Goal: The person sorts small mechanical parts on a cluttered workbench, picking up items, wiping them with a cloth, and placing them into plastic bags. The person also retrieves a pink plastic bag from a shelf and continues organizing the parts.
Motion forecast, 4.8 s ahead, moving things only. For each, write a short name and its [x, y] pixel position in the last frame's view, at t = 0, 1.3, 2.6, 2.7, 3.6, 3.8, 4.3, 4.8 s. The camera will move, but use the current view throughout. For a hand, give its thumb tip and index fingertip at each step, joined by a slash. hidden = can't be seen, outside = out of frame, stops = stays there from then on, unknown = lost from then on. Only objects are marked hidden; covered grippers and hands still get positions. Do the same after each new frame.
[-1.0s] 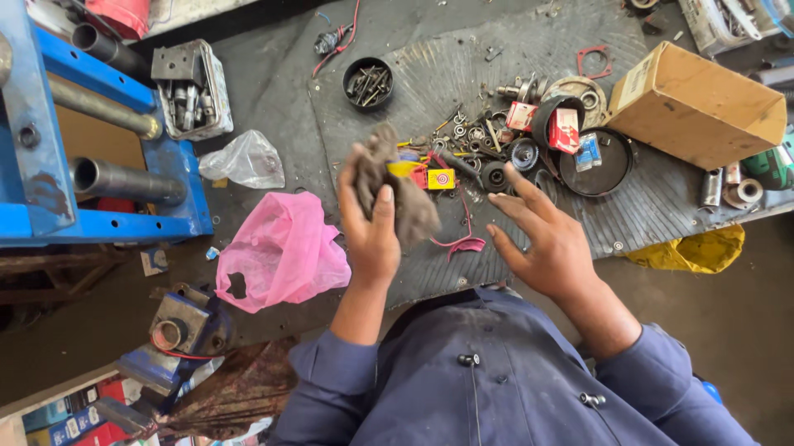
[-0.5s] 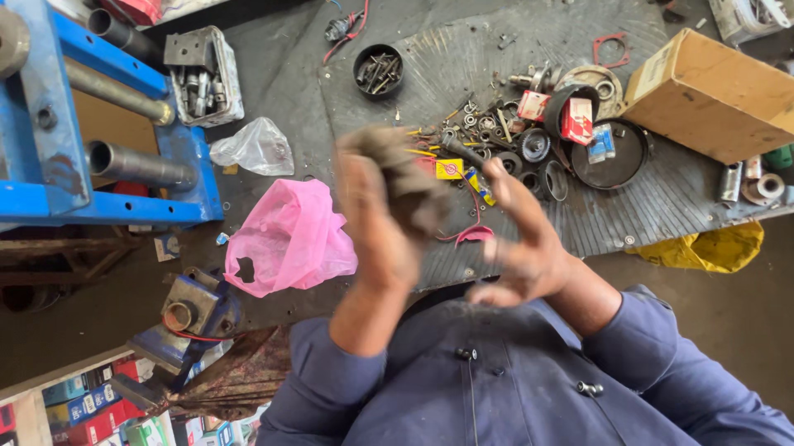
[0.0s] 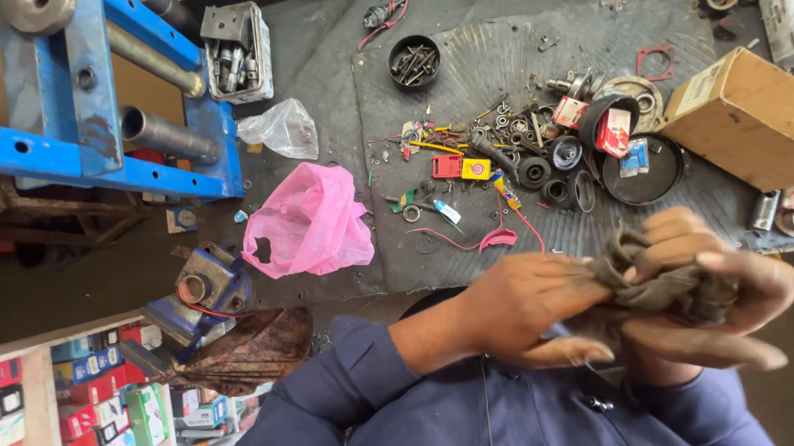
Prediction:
dirty brown cloth rag: [658, 285] [278, 242] [391, 215] stops
length of red wire: [500, 221] [409, 251] [563, 242] [577, 241] [527, 189] [527, 189] [528, 187] outside
left hand: [595, 365]/[602, 295] [212, 219]/[237, 227] [546, 236]/[530, 240] [561, 259]/[560, 273] [538, 200]/[533, 192] [527, 194]/[526, 191] [520, 193]/[514, 197] outside
right hand: [725, 347]/[688, 264] [456, 256]/[452, 246] [579, 227]/[580, 213] [579, 207]/[581, 195] [522, 234]/[512, 226] [518, 234]/[509, 217] [519, 221]/[528, 216] [534, 199]/[537, 189]

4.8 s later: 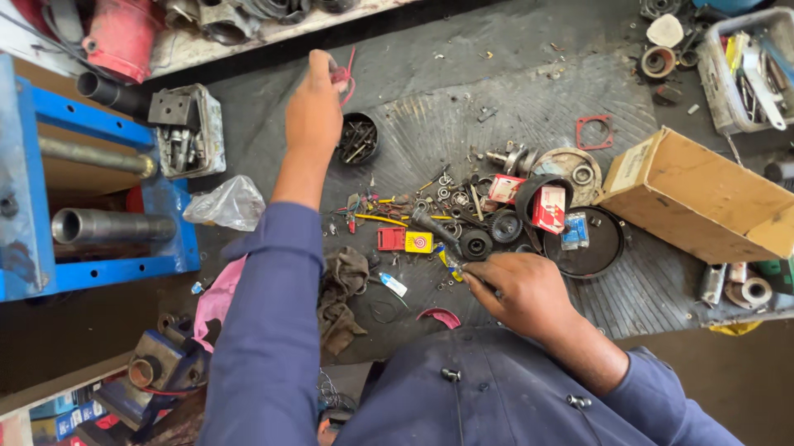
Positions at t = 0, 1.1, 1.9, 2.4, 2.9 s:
red square gasket: [594, 131] [595, 144] [538, 22] hidden hidden
left hand: [335, 79]/[330, 72] [324, 241]/[326, 226] [339, 272]/[344, 261] [347, 280]/[353, 269] [363, 279]/[368, 266]
right hand: [467, 283]/[470, 273] [593, 123]/[592, 106] [568, 37]/[581, 34] unknown

